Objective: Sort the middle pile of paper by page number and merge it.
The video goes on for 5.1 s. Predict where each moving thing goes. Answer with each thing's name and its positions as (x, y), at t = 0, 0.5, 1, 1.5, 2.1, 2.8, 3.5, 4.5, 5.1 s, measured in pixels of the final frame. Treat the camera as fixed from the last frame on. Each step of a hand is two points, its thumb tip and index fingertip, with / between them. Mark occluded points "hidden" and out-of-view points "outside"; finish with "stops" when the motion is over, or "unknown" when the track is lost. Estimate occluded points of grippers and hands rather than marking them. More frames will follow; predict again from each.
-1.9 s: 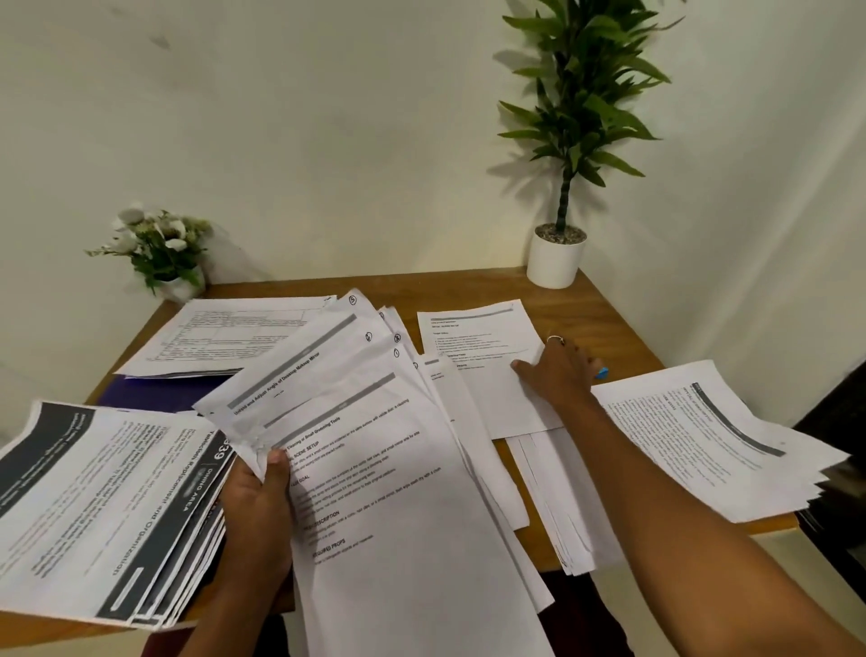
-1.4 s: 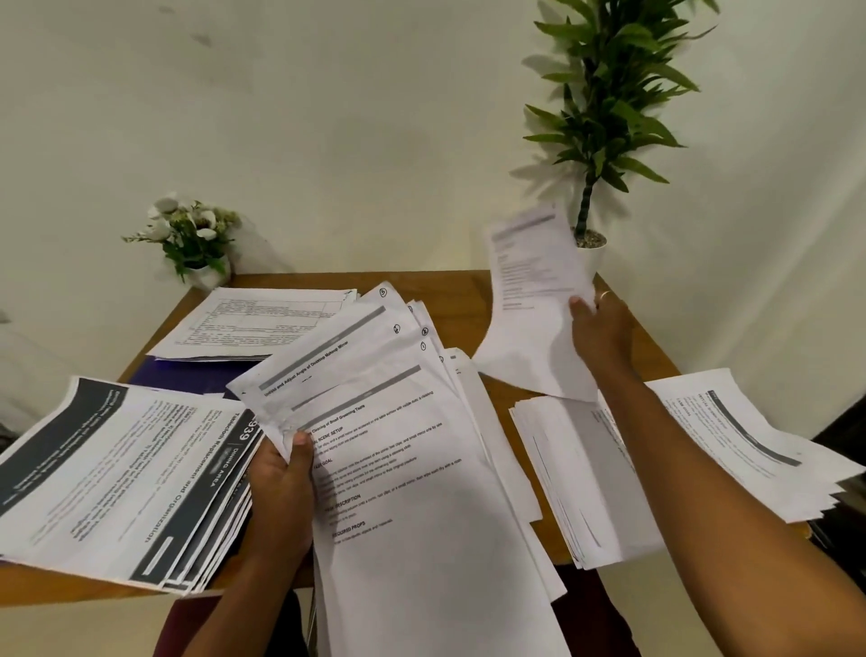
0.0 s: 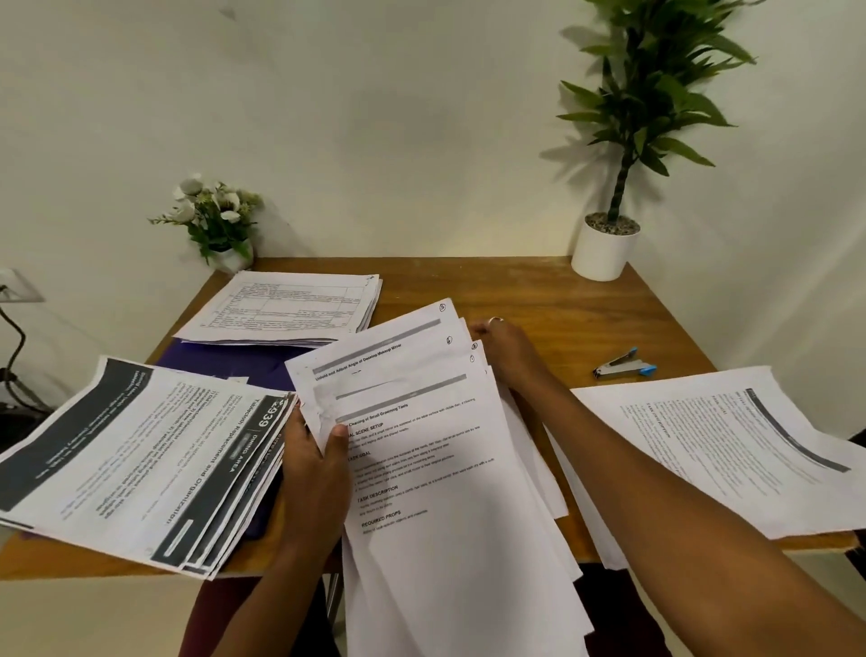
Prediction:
single printed sheet: hidden hidden (439, 303) (462, 289) (491, 289) (553, 219) hidden hidden hidden
single printed sheet: (536, 458) (536, 458) (536, 458) (536, 458) (536, 458) (536, 458) (536, 458) (533, 438) hidden
left hand: (343, 422)/(311, 390) (348, 421)/(343, 412) (354, 423)/(350, 417) (359, 423)/(355, 420) (360, 426)/(355, 416) (353, 423)/(355, 418) (348, 422)/(343, 415) (349, 422)/(332, 404) (351, 410)/(344, 403)
right hand: (471, 340)/(465, 339) (465, 323)/(455, 353) (475, 279)/(488, 265) (498, 282)/(501, 296) (516, 307)/(531, 286) (621, 213)/(621, 206) (485, 365)/(471, 370) (486, 376)/(510, 358) (463, 412)/(477, 390)

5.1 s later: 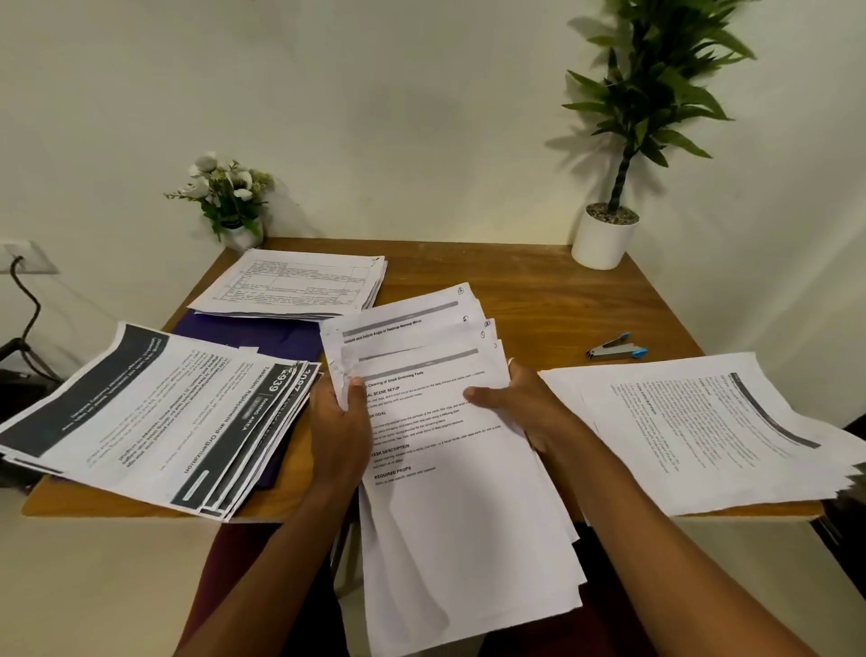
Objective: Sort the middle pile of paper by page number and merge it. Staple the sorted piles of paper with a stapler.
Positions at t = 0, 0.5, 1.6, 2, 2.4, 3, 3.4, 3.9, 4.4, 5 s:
stack of numbered pages with grey header: (447, 467) (451, 261) (431, 321) (485, 327) (594, 280) (612, 296) stops
stack of text pages with thin dark header: (690, 433) (690, 433) (690, 433) (690, 433) (690, 433) (690, 433) (690, 433) outside (816, 502) (631, 494)
left hand: (358, 378)/(350, 372) (381, 234)/(378, 228) (391, 383)/(370, 364) (394, 342)/(400, 342) (417, 358)/(421, 391) (417, 360)/(418, 394) (562, 443)/(554, 416) (639, 506)/(651, 475) (592, 497)/(598, 476) (497, 454)/(460, 411)
right hand: (462, 383)/(476, 365) (507, 240)/(519, 218) (475, 356)/(491, 353) (519, 334)/(517, 318) (587, 297)/(594, 293) (581, 303)/(598, 300) (625, 377)/(627, 370) (701, 460)/(706, 456) (652, 460)/(700, 470) (563, 456)/(564, 416)

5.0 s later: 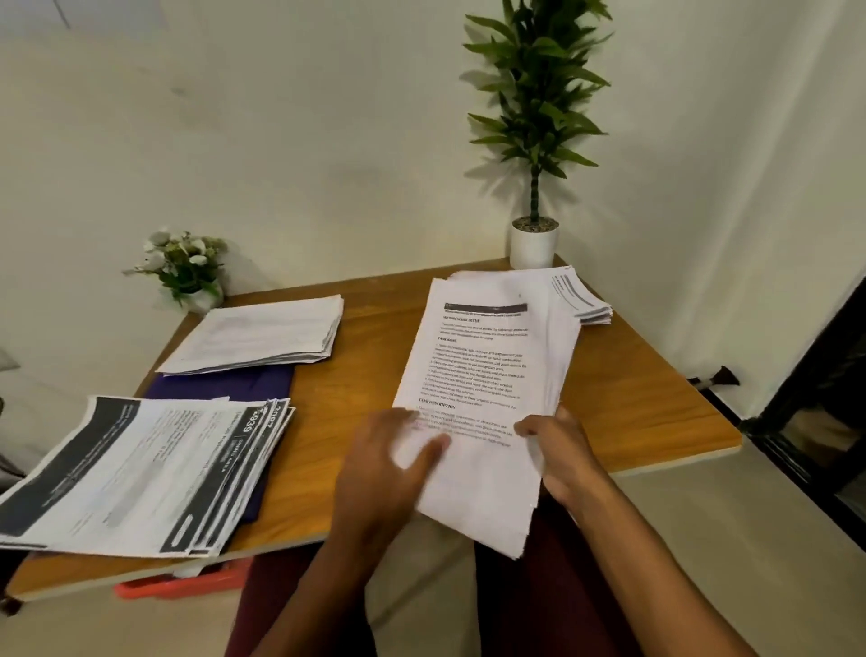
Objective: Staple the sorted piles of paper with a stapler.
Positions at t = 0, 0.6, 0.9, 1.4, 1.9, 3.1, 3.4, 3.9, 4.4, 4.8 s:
stack of text pages with thin dark header: (480, 400) (394, 297) (397, 345) (394, 350) (402, 367) (382, 348) (360, 340) (399, 339) (395, 363) (398, 366)
left hand: (449, 439)/(416, 411) (352, 305)/(345, 293) (342, 310)/(340, 305) (362, 356)/(359, 350) (366, 390)/(364, 387) (345, 360)/(340, 356) (345, 369)/(339, 358) (309, 365)/(300, 341) (329, 363)/(332, 364) (338, 387)/(332, 380)
right hand: (516, 435)/(512, 401) (429, 278)/(438, 270) (434, 285)/(438, 281) (435, 330)/(434, 333) (439, 365)/(446, 367) (424, 351)/(429, 350) (426, 361)/(434, 339) (464, 344)/(466, 323) (459, 346)/(461, 331) (459, 355)/(460, 344)

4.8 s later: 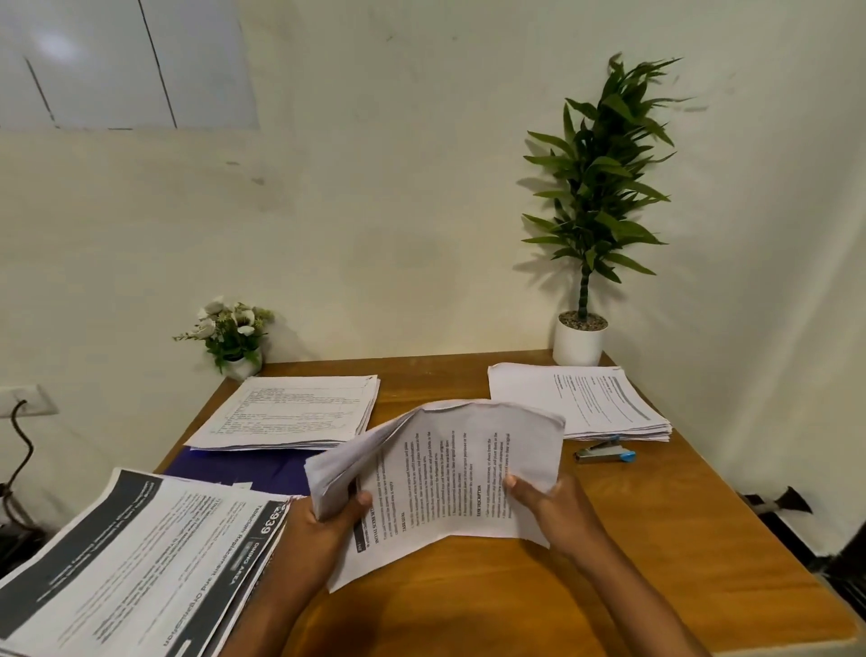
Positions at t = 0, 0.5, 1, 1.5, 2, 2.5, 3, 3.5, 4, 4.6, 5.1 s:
stack of text pages with thin dark header: (437, 481) (430, 465) (463, 448) (445, 446) (446, 451) (410, 447) (438, 468) (443, 480) (424, 436) (450, 447) (447, 463)
left hand: (371, 502)/(364, 491) (371, 487)/(353, 484) (376, 494)/(364, 472) (407, 467)/(410, 455) (403, 487)/(405, 469) (413, 509)/(399, 481) (351, 458)/(352, 441) (348, 488)/(357, 484) (357, 494)/(360, 478) (388, 477)/(391, 450) (406, 486)/(405, 477)
right hand: (505, 475)/(506, 460) (513, 473)/(528, 461) (496, 461)/(499, 430) (483, 452)/(488, 436) (488, 460)/(489, 446) (471, 490)/(473, 464) (517, 449)/(522, 434) (518, 466)/(521, 455) (502, 477)/(503, 455) (488, 454)/(490, 444) (486, 470)/(487, 460)

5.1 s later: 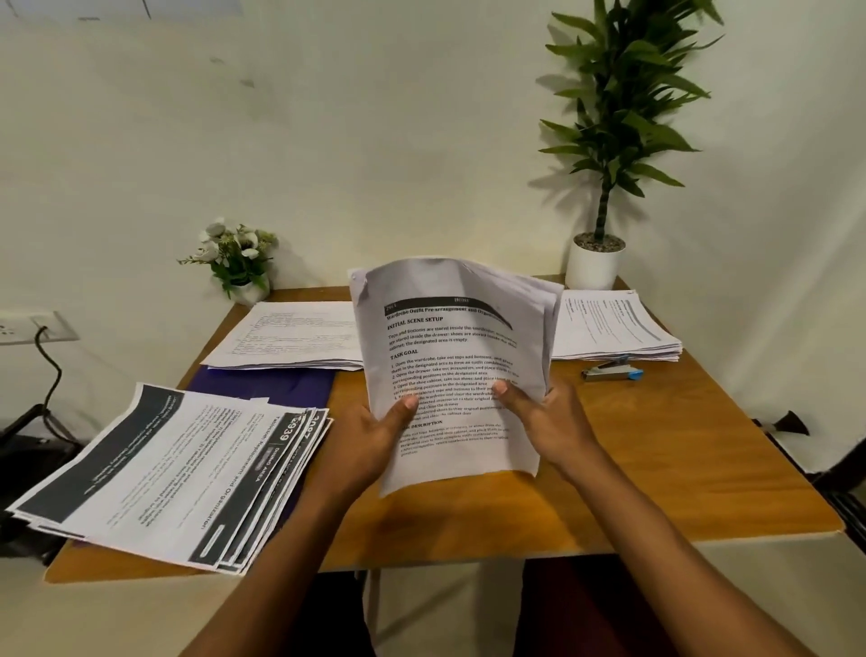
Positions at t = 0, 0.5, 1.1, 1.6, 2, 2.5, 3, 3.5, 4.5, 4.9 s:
stack of text pages with thin dark header: (456, 373) (464, 470) (464, 485) (464, 480) (464, 477) (465, 478) (468, 482) (473, 483) (476, 484) (469, 487)
small blue and silver stapler: (612, 371) (612, 371) (613, 359) (560, 392) (536, 403) (527, 397) (515, 325) (432, 356) (423, 369) (526, 386)
left hand: (416, 393)/(415, 384) (405, 406)/(407, 407) (407, 415)/(410, 430) (406, 417)/(411, 433) (405, 416)/(410, 430) (404, 414)/(410, 427) (406, 415)/(410, 429) (405, 414)/(410, 428) (402, 413)/(406, 428) (410, 420)/(390, 388)
right hand: (495, 379)/(496, 370) (499, 410)/(506, 406) (598, 374)/(650, 363) (566, 407)/(574, 394) (529, 416)/(538, 379) (520, 406)/(523, 396) (504, 337)/(498, 316) (429, 362)/(411, 346) (416, 381)/(406, 361) (521, 384)/(527, 371)

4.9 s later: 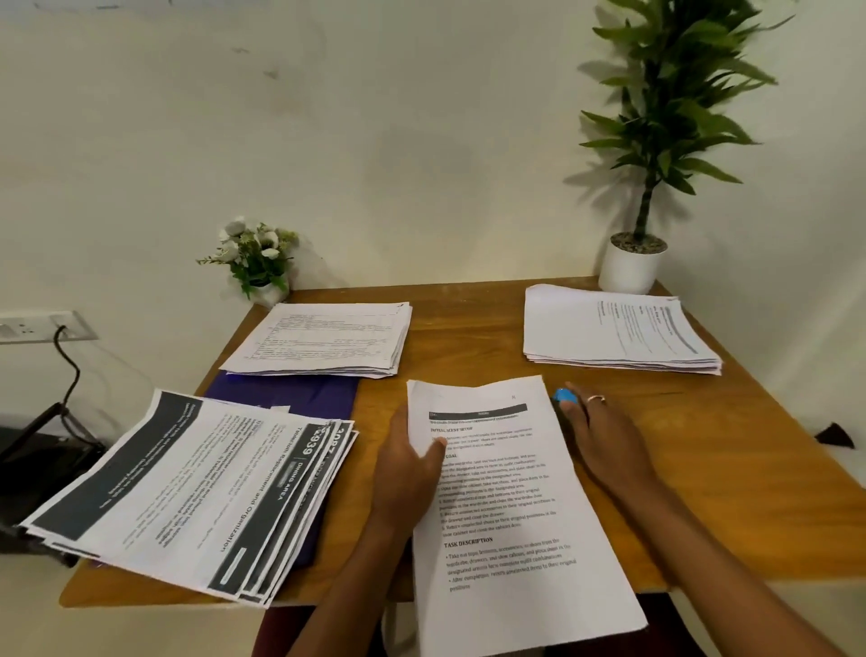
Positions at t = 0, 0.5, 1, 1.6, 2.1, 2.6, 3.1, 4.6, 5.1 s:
stack of numbered pages with grey header: (616, 328) (616, 328) (616, 328) (620, 326) (621, 318) (638, 314) (586, 342) (487, 371) (507, 386)
small blue and silver stapler: (567, 401) (583, 407) (583, 407) (583, 407) (583, 407) (583, 407) hidden hidden hidden
left hand: (443, 436)/(421, 401) (493, 406)/(501, 385) (581, 375)/(580, 331) (570, 362)/(588, 338) (589, 339)/(587, 324) (588, 329)/(595, 310) (577, 424)/(583, 368) (430, 401)/(433, 389) (439, 399)/(448, 387)
right hand: (564, 399)/(567, 384) (615, 383)/(623, 372) (639, 370)/(653, 358) (637, 371)/(648, 358) (634, 371)/(646, 359) (641, 334)/(629, 357) (590, 351)/(598, 335) (536, 401)/(540, 403) (549, 378)/(551, 362)

